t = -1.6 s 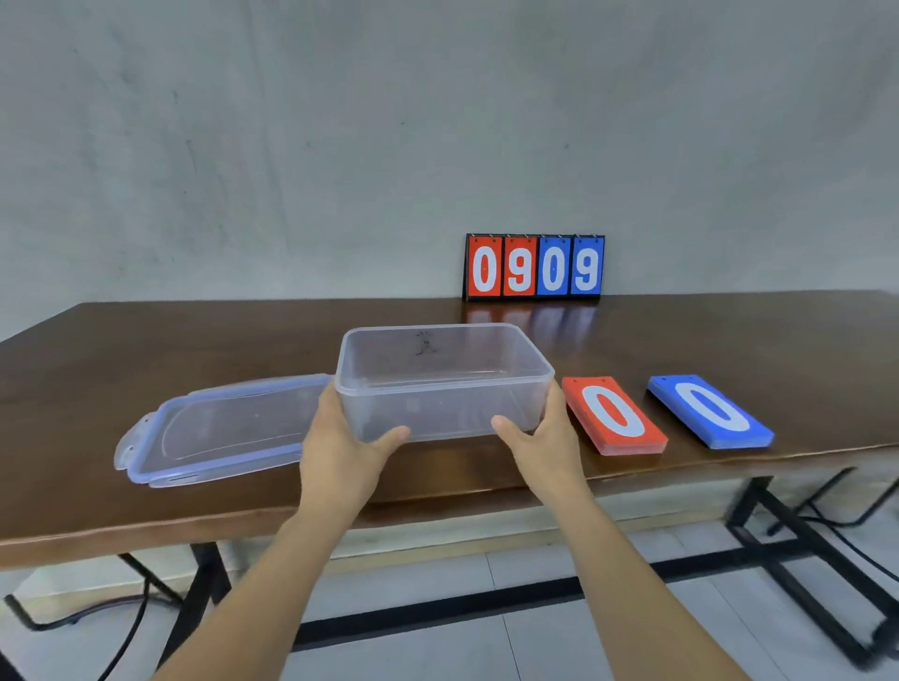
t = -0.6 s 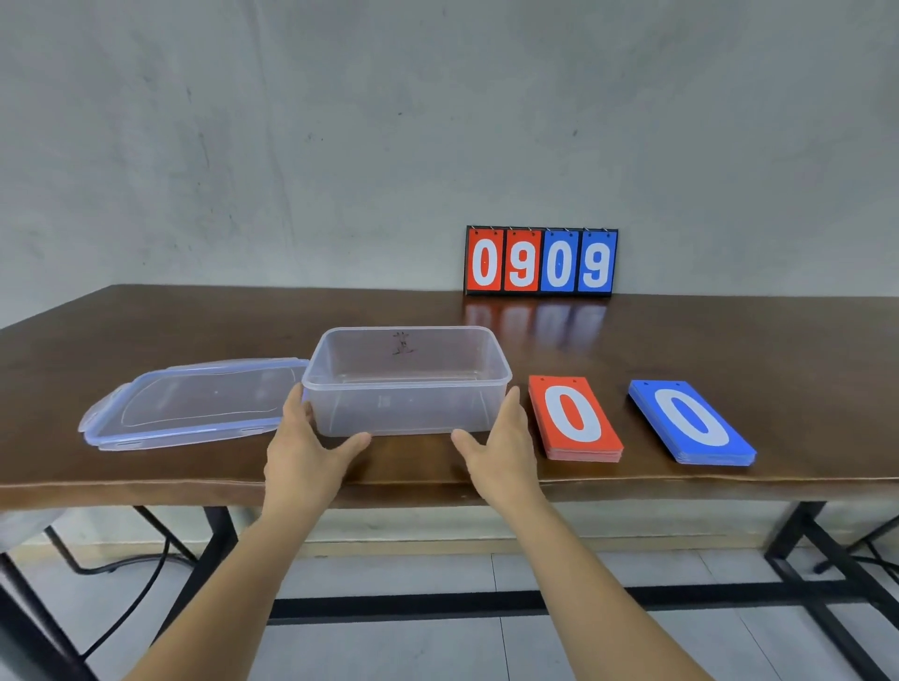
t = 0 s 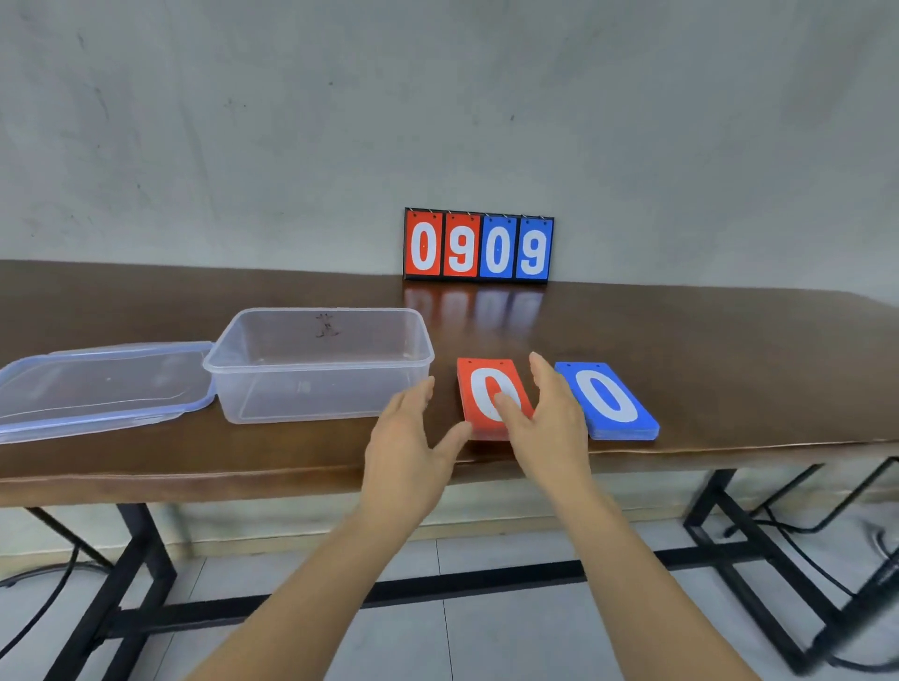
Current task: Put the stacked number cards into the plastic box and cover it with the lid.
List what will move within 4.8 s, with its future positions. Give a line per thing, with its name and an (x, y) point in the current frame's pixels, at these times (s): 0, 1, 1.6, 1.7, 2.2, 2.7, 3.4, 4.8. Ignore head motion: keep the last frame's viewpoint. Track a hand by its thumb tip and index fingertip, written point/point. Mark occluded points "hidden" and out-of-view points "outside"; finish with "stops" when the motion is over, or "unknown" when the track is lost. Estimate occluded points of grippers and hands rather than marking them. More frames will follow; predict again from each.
stack of red number cards: (493, 396) (497, 432) (504, 377) (505, 357) (500, 367) (503, 366) (511, 350) (322, 320)
left hand: (467, 419)/(429, 371) (475, 441)/(459, 421) (487, 395)/(458, 341) (500, 378)/(465, 325) (488, 371)/(457, 334) (493, 376)/(465, 343) (499, 355)/(484, 317) (258, 352)/(232, 298)
right hand: (500, 387)/(533, 351) (510, 442)/(535, 419) (514, 399)/(552, 360) (510, 380)/(540, 342) (499, 395)/(526, 356) (505, 383)/(528, 354) (526, 355)/(534, 332) (323, 303)/(326, 301)

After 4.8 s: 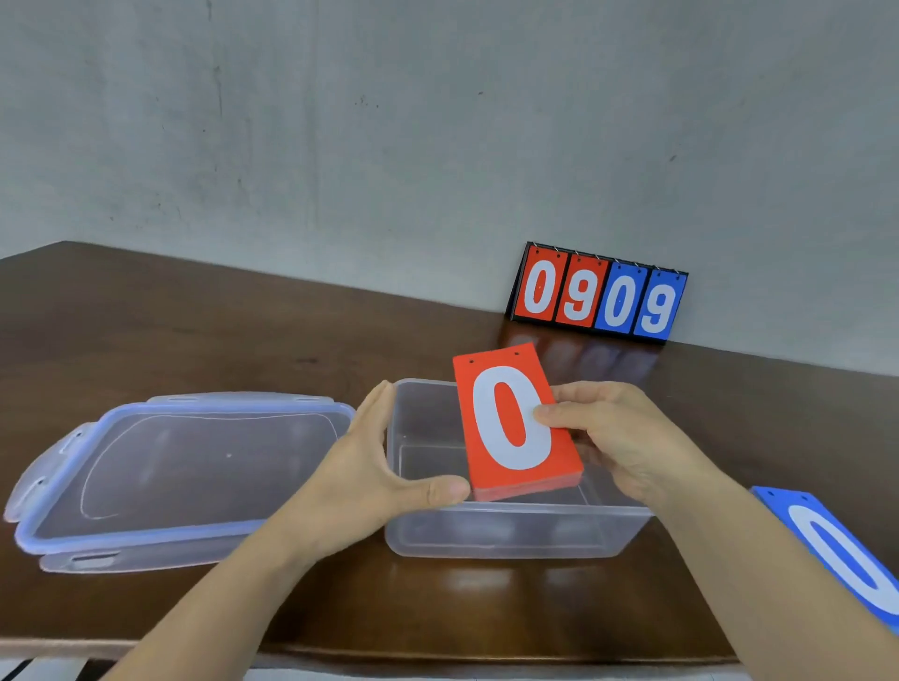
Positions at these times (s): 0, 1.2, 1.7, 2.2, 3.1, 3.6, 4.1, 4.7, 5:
stack of red number cards: (514, 420) (454, 469) (446, 473) (445, 475) (442, 482) stops
stack of blue number cards: (839, 555) (839, 555) (839, 555) (839, 555) (839, 555) (828, 557) (853, 617) (848, 494) (780, 484)
left hand: (475, 488)/(441, 402) (474, 508)/(414, 377) (471, 499)/(424, 385) (473, 500)/(413, 377) (749, 518)/(640, 362) (813, 543)/(783, 542) (843, 608)/(836, 577) (830, 479)/(842, 443) (754, 491)/(763, 435)
right hand: (527, 403)/(525, 397) (464, 472)/(468, 464) (457, 476)/(462, 465) (451, 493)/(452, 472) (779, 464)/(770, 442) (861, 561)/(878, 556) (891, 635)/outside (884, 518)/outside (795, 499)/(820, 454)

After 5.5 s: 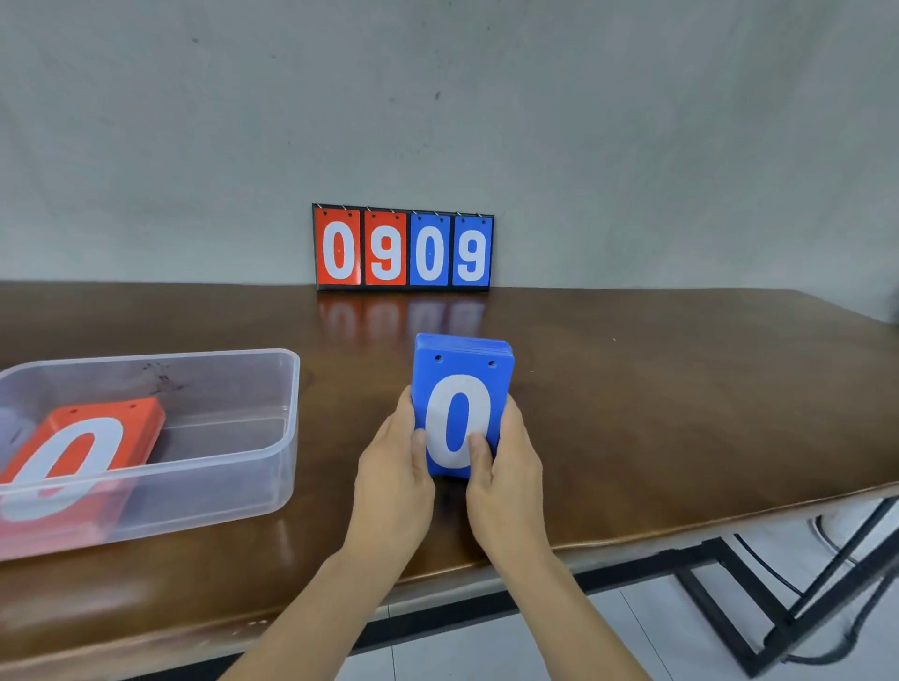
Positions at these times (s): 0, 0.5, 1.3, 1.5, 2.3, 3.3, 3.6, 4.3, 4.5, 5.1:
clear plastic box: (140, 447) (140, 447) (140, 447) (140, 447) (140, 447) (130, 450) (122, 450) (122, 450) (119, 451) (109, 454)
stack of blue number cards: (461, 407) (463, 412) (254, 277) (192, 323) (178, 411) (173, 440) (185, 445) (188, 452) (184, 453) (172, 454)
left hand: (419, 425)/(425, 378) (435, 430)/(416, 385) (204, 301)/(231, 286) (144, 336)/(167, 334) (134, 418)/(153, 416) (129, 459)/(145, 451) (145, 460)/(157, 459) (152, 460)/(140, 458) (150, 458)/(139, 440) (195, 487)/(232, 386)
right hand: (477, 428)/(488, 385) (478, 431)/(489, 393) (284, 292)/(284, 269) (236, 364)/(302, 314) (239, 438)/(274, 384) (176, 490)/(235, 393) (173, 487)/(242, 384) (181, 491)/(236, 400) (163, 487)/(244, 393) (158, 484)/(263, 377)

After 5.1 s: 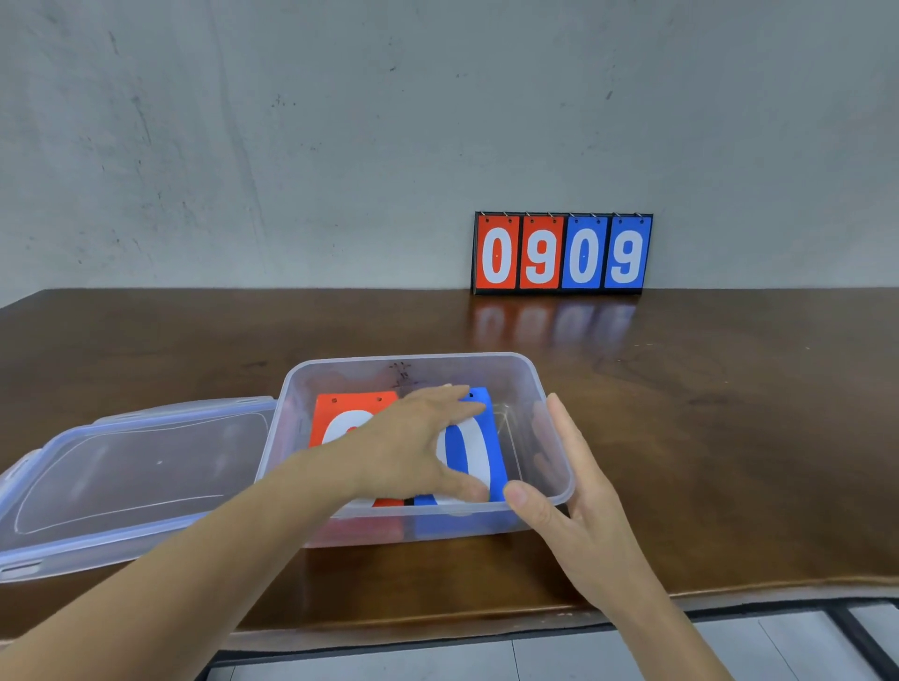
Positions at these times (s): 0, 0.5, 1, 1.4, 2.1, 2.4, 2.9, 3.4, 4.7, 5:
clear lid with blue rim: (129, 480) (129, 480) (129, 480) (129, 480) (154, 475) (96, 459) (111, 355) (410, 397) (426, 416) (419, 419)
left hand: (490, 485)/(492, 392) (478, 500)/(499, 424) (441, 393)/(431, 325) (116, 395)/(92, 328) (44, 465)/(18, 475) outside outside (279, 381)/(274, 382) (299, 402)/(290, 404) (298, 401)/(287, 405)
right hand: (509, 484)/(551, 389) (511, 471)/(540, 398) (533, 474)/(566, 388) (369, 458)/(429, 334) (154, 476)/(238, 423) (156, 447)/(241, 403) (262, 335)/(282, 335) (533, 378)/(539, 353) (553, 401)/(563, 374) (552, 407)/(568, 378)

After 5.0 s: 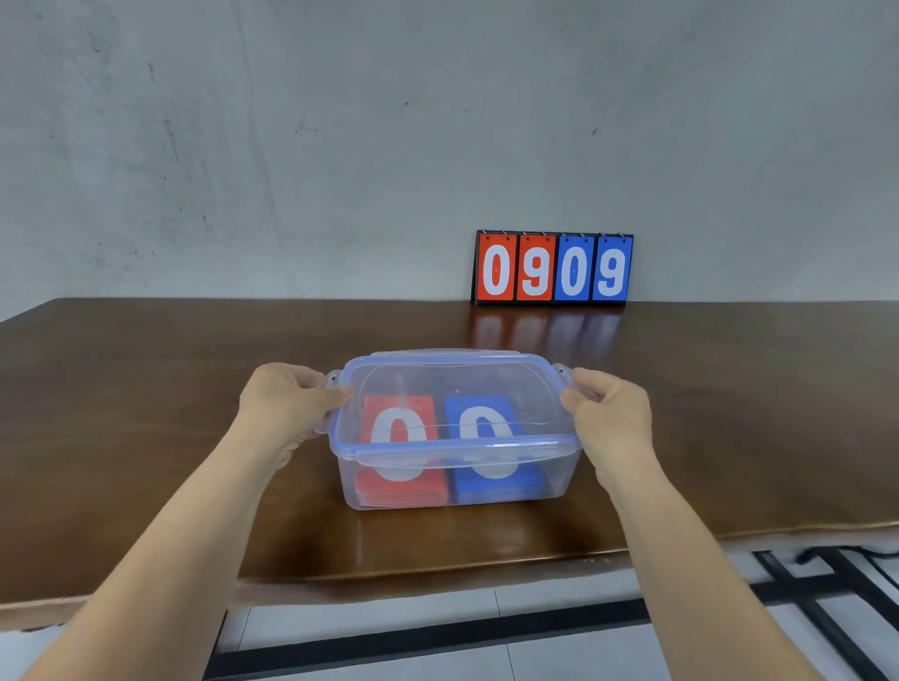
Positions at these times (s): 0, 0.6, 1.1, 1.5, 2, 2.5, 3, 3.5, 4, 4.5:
clear plastic box: (457, 442) (457, 442) (457, 442) (457, 442) (428, 403) (408, 395) (400, 394) (398, 395) (415, 396) (409, 356)
clear lid with blue rim: (452, 404) (452, 403) (455, 404) (451, 404) (434, 370) (420, 365) (415, 366) (413, 365) (415, 362) (405, 329)
left hand: (347, 388)/(338, 391) (350, 387)/(331, 378) (367, 401)/(349, 366) (399, 379)/(376, 323) (420, 365)/(394, 347) (384, 366)/(395, 310) (383, 367)/(402, 318) (385, 363)/(397, 322) (475, 401)/(430, 358) (392, 350)/(394, 327)
right hand: (567, 391)/(579, 367) (568, 390)/(572, 367) (542, 400)/(562, 373) (504, 421)/(547, 368) (492, 350)/(536, 314) (405, 378)/(495, 349) (384, 379)/(480, 353) (405, 375)/(482, 355) (464, 361)/(471, 335) (464, 354)/(450, 325)

